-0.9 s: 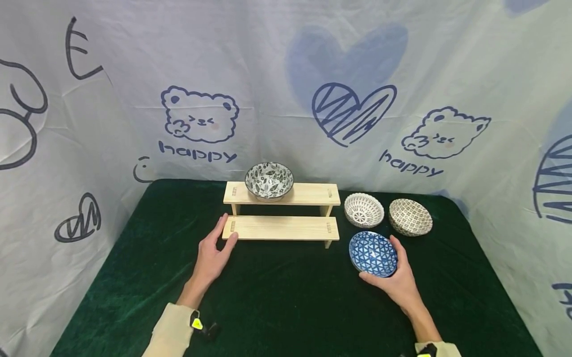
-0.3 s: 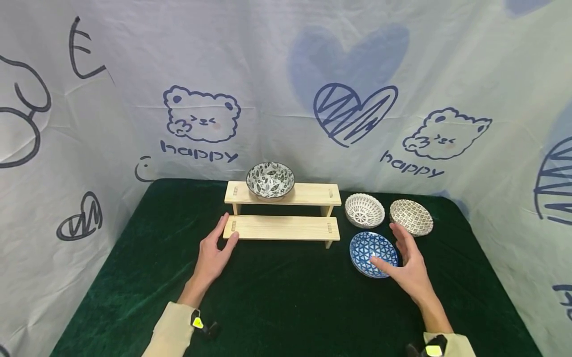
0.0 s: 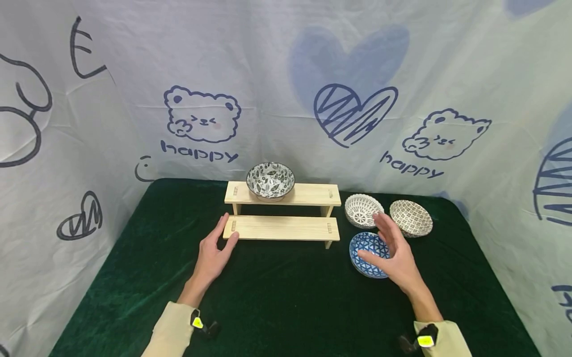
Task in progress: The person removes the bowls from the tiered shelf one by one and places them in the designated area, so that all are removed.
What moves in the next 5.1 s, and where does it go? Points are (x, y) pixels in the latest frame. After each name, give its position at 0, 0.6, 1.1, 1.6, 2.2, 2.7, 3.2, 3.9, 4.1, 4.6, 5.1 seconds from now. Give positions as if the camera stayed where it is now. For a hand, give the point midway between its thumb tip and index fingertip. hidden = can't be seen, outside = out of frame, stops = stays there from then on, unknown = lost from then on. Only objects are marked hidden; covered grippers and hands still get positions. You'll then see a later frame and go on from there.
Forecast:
green leaf-patterned bowl: (270, 181) (270, 181) (270, 181) (270, 181) (271, 182) (271, 181) (286, 182) (339, 203) (348, 206) (366, 216) (401, 232)
right hand: (364, 227) (319, 216) (296, 196) (284, 185) (276, 180) (275, 181) (287, 182) (338, 200) (347, 205) (364, 214) (397, 228)

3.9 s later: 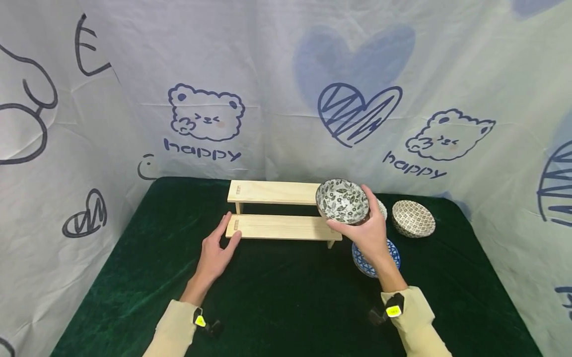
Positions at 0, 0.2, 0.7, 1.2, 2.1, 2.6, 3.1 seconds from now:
green leaf-patterned bowl: (342, 202) (351, 206) (369, 216) (404, 232) (430, 259) stops
right hand: (341, 200) (350, 204) (367, 214) (400, 228) (426, 254) (422, 258) (422, 258)

